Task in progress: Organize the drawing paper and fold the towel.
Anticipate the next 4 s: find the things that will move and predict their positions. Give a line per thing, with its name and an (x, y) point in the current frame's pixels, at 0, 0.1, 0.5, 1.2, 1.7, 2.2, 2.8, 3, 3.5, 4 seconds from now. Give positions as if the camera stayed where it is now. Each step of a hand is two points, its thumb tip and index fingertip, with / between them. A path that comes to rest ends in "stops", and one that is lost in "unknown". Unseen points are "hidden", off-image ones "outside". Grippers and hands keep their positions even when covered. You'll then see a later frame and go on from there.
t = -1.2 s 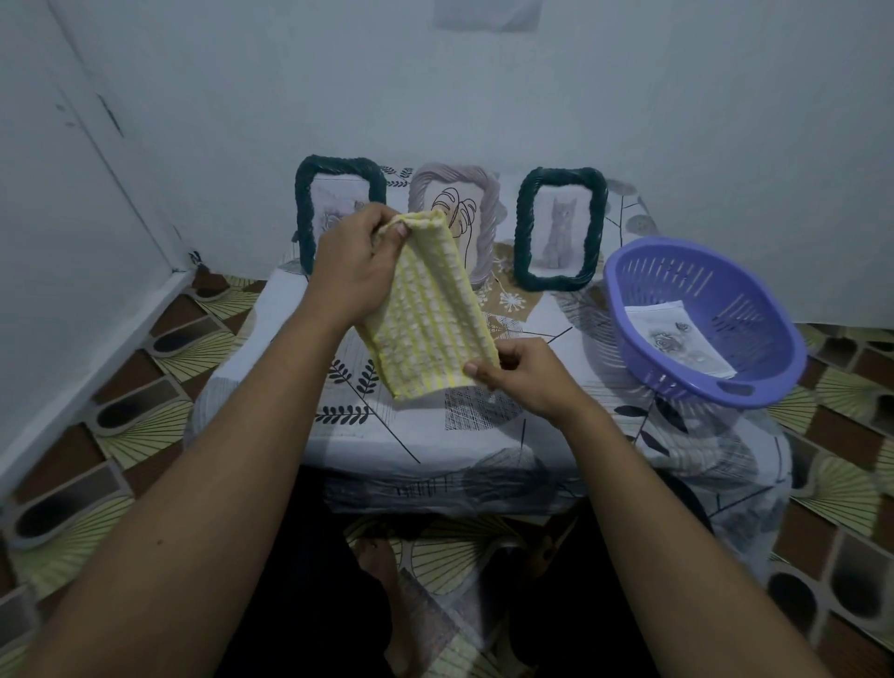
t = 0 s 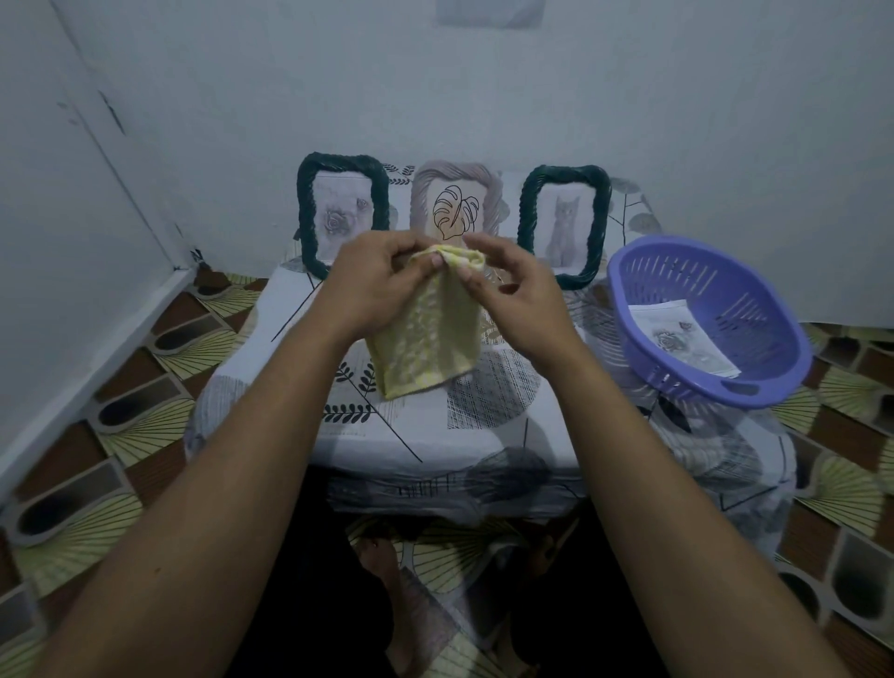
yellow checkered towel: (425, 324) (434, 330) (454, 292) (455, 362) (450, 350) (452, 353) (449, 358) (450, 356) (444, 361) (438, 367)
left hand: (440, 253)/(446, 244) (450, 272)/(450, 246) (413, 237)/(406, 237) (428, 356)/(422, 370) (415, 315)/(404, 335) (423, 321)/(422, 295) (437, 345)/(433, 311) (430, 350)/(419, 314) (452, 366)/(403, 332) (423, 339)/(414, 345)
right hand: (460, 266)/(464, 238) (469, 253)/(468, 248) (506, 222)/(506, 220) (496, 335)/(493, 358) (490, 343)/(496, 346) (480, 328)/(478, 310) (467, 339)/(480, 310) (470, 336)/(499, 314) (455, 336)/(477, 331) (439, 326)/(450, 313)

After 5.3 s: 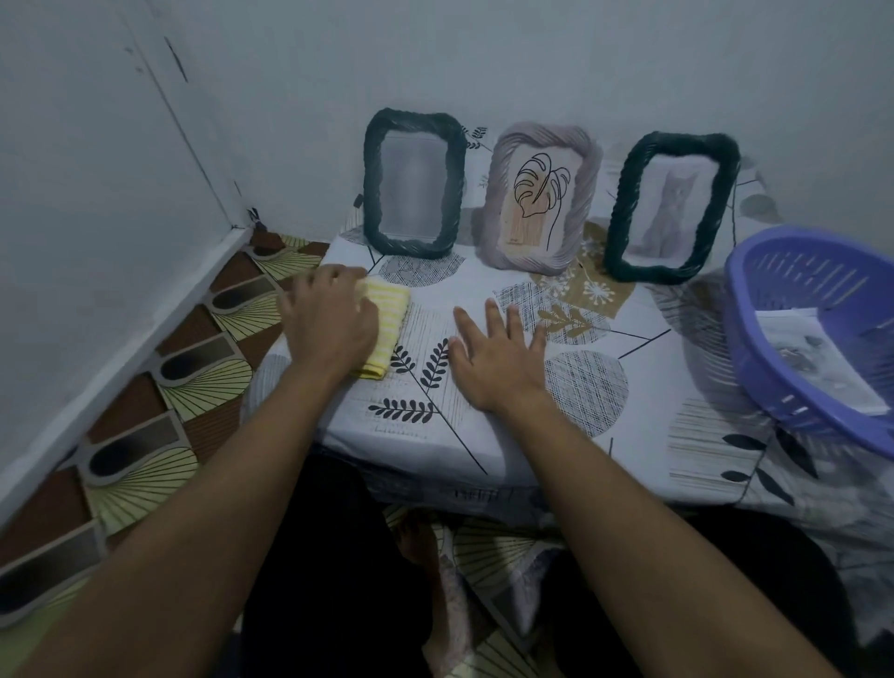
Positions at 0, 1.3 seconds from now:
yellow checkered towel: (370, 326) (339, 321)
left hand: (363, 297)/(357, 266) (413, 273)/(396, 253)
right hand: (454, 335)/(461, 301) (467, 301)/(475, 272)

